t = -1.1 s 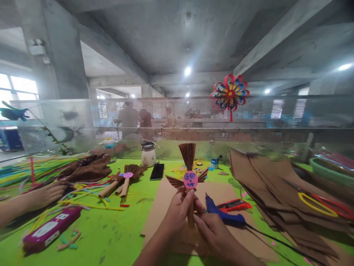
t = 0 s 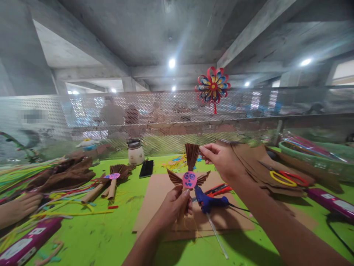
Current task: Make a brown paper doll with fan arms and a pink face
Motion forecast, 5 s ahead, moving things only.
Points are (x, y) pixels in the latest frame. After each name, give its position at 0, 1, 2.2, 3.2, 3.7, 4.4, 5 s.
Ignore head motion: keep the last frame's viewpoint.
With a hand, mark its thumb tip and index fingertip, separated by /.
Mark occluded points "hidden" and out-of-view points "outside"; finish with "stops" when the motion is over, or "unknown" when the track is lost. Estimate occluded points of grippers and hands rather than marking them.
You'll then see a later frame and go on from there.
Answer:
brown paper fan doll with pink face: (190, 180) (186, 176) (169, 170) (180, 173) (200, 188) (202, 192) (197, 195)
left hand: (191, 189)/(190, 195) (187, 186)/(189, 191) (173, 179)/(176, 185) (179, 183)/(178, 188) (192, 194)/(190, 200) (194, 199)/(193, 203) (193, 203)/(192, 208)
right hand: (201, 148)/(200, 151) (209, 153)/(206, 151) (184, 190)/(186, 200) (208, 168)/(206, 163) (212, 159)/(208, 156) (209, 165)/(206, 162) (194, 179)/(188, 183)

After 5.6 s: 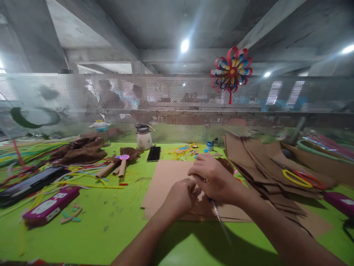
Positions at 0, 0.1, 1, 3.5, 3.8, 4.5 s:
brown paper fan doll with pink face: (201, 185) (202, 185) (170, 153) (111, 158) (112, 158) (116, 151)
left hand: (197, 190)/(196, 195) (198, 188)/(196, 194) (175, 161)/(175, 163) (118, 157)/(111, 161) (109, 154)/(106, 160) (174, 165)/(174, 164)
right hand: (195, 177)/(191, 182) (196, 172)/(194, 177) (175, 194)/(174, 190) unknown

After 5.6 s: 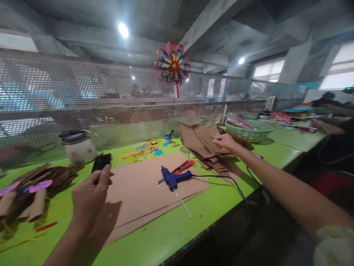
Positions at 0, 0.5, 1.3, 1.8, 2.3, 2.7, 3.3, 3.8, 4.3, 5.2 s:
long brown paper strip: (209, 135) (213, 136) (209, 137) (210, 135) (210, 133) (210, 130) (134, 180) (141, 222) (163, 230) (173, 227)
left hand: (111, 171)/(111, 178) (116, 174)/(114, 182) (122, 175)/(119, 186) (122, 175)/(120, 187) (123, 177)/(121, 188) (124, 176)/(123, 186) (129, 176)/(133, 171) (130, 181)/(132, 175) (145, 181)/(152, 180) (152, 184)/(157, 173)
right hand: (214, 141)/(216, 145) (209, 147)/(211, 144) (206, 145)/(208, 143) (206, 142)/(208, 140) unknown

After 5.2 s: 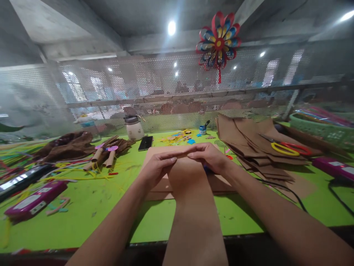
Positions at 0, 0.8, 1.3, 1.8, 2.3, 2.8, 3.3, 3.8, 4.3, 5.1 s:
long brown paper strip: (194, 207) (200, 223) (202, 223) (202, 221) (199, 220) (198, 221) (200, 220) (203, 221) (205, 221) (210, 222)
left hand: (178, 161)/(185, 152) (181, 164)/(185, 168) (182, 164)/(175, 175) (182, 163)/(180, 172) (180, 163)/(179, 171) (180, 162)/(175, 172) (180, 163)/(177, 171) (182, 165)/(181, 173) (183, 166)/(182, 174) (182, 167)/(186, 176)
right hand: (190, 158)/(184, 153) (190, 165)/(187, 163) (192, 163)/(189, 161) (184, 163)/(187, 165) (188, 166)/(184, 164) (187, 164)/(183, 163) (188, 160)/(187, 163) (188, 164)/(190, 165) (187, 165)/(189, 166) (191, 163)/(193, 164)

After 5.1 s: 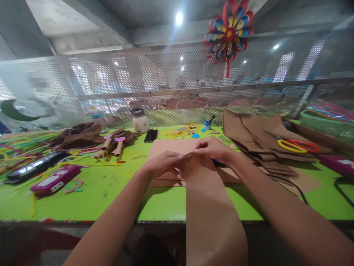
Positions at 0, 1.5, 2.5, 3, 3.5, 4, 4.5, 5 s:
long brown paper strip: (210, 207) (202, 206) (198, 206) (197, 206) (192, 206) (194, 206) (194, 203) (194, 201)
left hand: (185, 157)/(188, 166) (184, 155)/(188, 156) (183, 156)/(182, 161) (180, 156)/(183, 157) (183, 151)/(179, 161) (182, 152)/(173, 162) stops
right hand: (194, 153)/(196, 155) (190, 156)/(185, 148) (187, 154)/(182, 155) (186, 155)/(180, 155) (186, 156)/(183, 157) (187, 157)/(182, 156) (190, 152)/(193, 158) (189, 153)/(193, 155)

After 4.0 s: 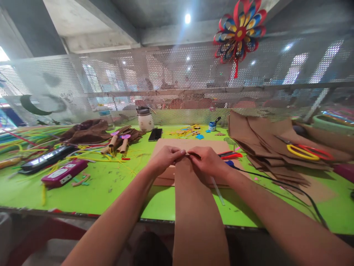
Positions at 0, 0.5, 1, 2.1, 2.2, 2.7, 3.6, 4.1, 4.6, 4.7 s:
long brown paper strip: (197, 207) (198, 204) (198, 202) (197, 201) (196, 201) (193, 197) (197, 199) stops
left hand: (187, 152)/(177, 161) (188, 150)/(180, 162) (187, 150)/(179, 161) (189, 153)/(188, 159) (189, 154)/(187, 159) (185, 150)/(185, 156) (186, 151)/(184, 160) (186, 152)/(188, 158) (187, 154)/(188, 159) (187, 154)/(185, 162)
right hand: (191, 157)/(186, 156) (195, 152)/(197, 158) (194, 153)/(198, 156) (192, 153)/(195, 160) (192, 154)/(195, 160) (195, 152)/(196, 159) (195, 153)/(191, 151) (204, 154)/(192, 149) (195, 152)/(203, 160) (195, 153)/(202, 161)

